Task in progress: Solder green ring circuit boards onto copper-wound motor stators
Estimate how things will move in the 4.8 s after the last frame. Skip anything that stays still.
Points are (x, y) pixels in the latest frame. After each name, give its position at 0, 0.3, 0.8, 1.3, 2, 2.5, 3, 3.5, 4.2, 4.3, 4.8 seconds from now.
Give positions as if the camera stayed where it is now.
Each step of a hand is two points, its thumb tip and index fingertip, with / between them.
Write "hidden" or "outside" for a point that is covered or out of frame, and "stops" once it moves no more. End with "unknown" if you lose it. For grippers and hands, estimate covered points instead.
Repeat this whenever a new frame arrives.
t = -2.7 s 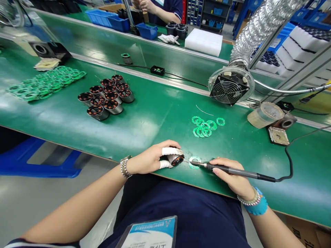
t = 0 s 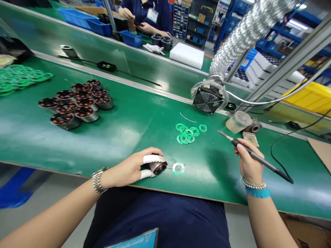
soldering iron: (249, 152) (260, 142) (246, 170) (205, 167) (197, 163) (182, 165) (181, 163) (193, 174) (195, 175) (193, 175) (188, 176)
copper-wound motor stator: (158, 166) (159, 167) (168, 166) (167, 168) (169, 169) stops
green ring circuit board: (178, 169) (178, 169) (190, 159) (189, 162) (185, 156) (169, 168) stops
left hand: (155, 169)/(166, 162) (155, 169)/(166, 162) (168, 177)/(173, 156) (171, 179)/(170, 158) (173, 178)/(172, 163) (169, 177)/(164, 162) (167, 177)/(169, 171) (167, 177)/(169, 171) (166, 177)/(167, 156) (167, 178)/(170, 160) (163, 176)/(168, 167)
right hand: (239, 147)/(237, 140) (251, 131)/(252, 126) (228, 158)/(229, 153) (193, 162)/(193, 155) (178, 164)/(184, 147) (165, 181)/(165, 162) (168, 184)/(165, 161) (184, 173)/(178, 165) (179, 176)/(180, 161) (177, 178)/(178, 162) (173, 178)/(172, 164)

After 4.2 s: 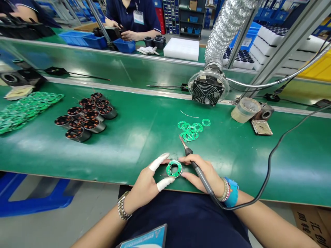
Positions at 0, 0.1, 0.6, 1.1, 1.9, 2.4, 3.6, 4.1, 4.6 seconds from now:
soldering iron: (199, 172) (197, 173) (192, 174) (192, 172) (192, 173) (194, 176) (204, 178) (190, 175) (190, 179)
left hand: (172, 177)/(170, 156) (173, 177)/(173, 160) (169, 176)/(173, 167) (156, 173)/(160, 166) (168, 166)/(168, 167) (168, 167)/(167, 170) (167, 167)/(166, 170) (169, 179)/(169, 175) (160, 181)/(164, 176)
right hand: (183, 175)/(182, 160) (181, 177)/(180, 162) (178, 177)/(175, 164) (178, 178)/(175, 164) (178, 177)/(176, 163) (181, 176)/(177, 164) (189, 173)/(181, 166) (177, 176)/(172, 164) (177, 176)/(173, 165)

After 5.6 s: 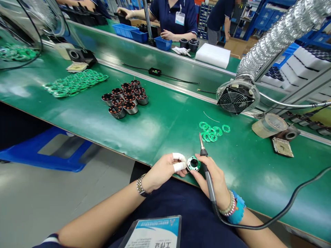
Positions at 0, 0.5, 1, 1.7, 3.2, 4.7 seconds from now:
soldering iron: (209, 179) (231, 189) (235, 189) (212, 173) (235, 194) (213, 175)
left hand: (190, 166)/(187, 166) (189, 165)/(187, 166) (188, 165)/(187, 166) (182, 166)/(184, 164) (188, 169)/(186, 171) (182, 171)/(186, 165)
right hand: (195, 171)/(196, 159) (213, 179)/(208, 169) (212, 177)/(205, 175) (197, 172)/(195, 159) (215, 186)/(207, 181) (196, 173)/(198, 160)

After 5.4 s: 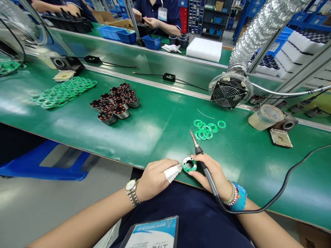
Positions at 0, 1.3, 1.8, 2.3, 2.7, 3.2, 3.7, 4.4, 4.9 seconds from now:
left hand: (175, 172)/(181, 169) (182, 164)/(180, 173) (177, 168)/(180, 168) (184, 164)/(180, 170) (184, 164)/(182, 164) (188, 162)/(184, 160) (180, 171)/(186, 163) (186, 164)/(183, 169) (187, 164)/(183, 166)

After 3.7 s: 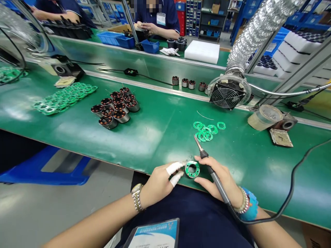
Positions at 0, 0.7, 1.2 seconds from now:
left hand: (181, 174)/(187, 166) (186, 167)/(184, 172) (188, 167)/(184, 169)

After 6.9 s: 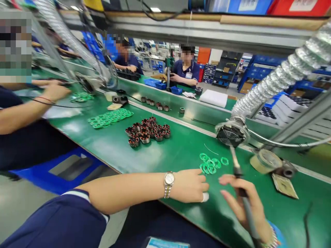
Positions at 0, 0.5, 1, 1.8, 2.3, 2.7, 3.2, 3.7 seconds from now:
soldering iron: (245, 200) (214, 235) (215, 229) (233, 197) (217, 212) (198, 203) (210, 210) (233, 216)
copper-wound motor stator: (166, 132) (166, 132) (166, 132) (165, 133) (181, 189) (182, 191) (185, 198) (191, 194)
green ring circuit board: (224, 161) (224, 161) (224, 161) (224, 185) (205, 198) (188, 190) (196, 197) (207, 198)
right hand: (226, 195)/(231, 188) (197, 231)/(197, 228) (202, 219)/(199, 217) (227, 192)/(223, 182) (210, 206)/(206, 197) (192, 198)/(187, 192) (200, 200)/(197, 196) (218, 203)/(215, 200)

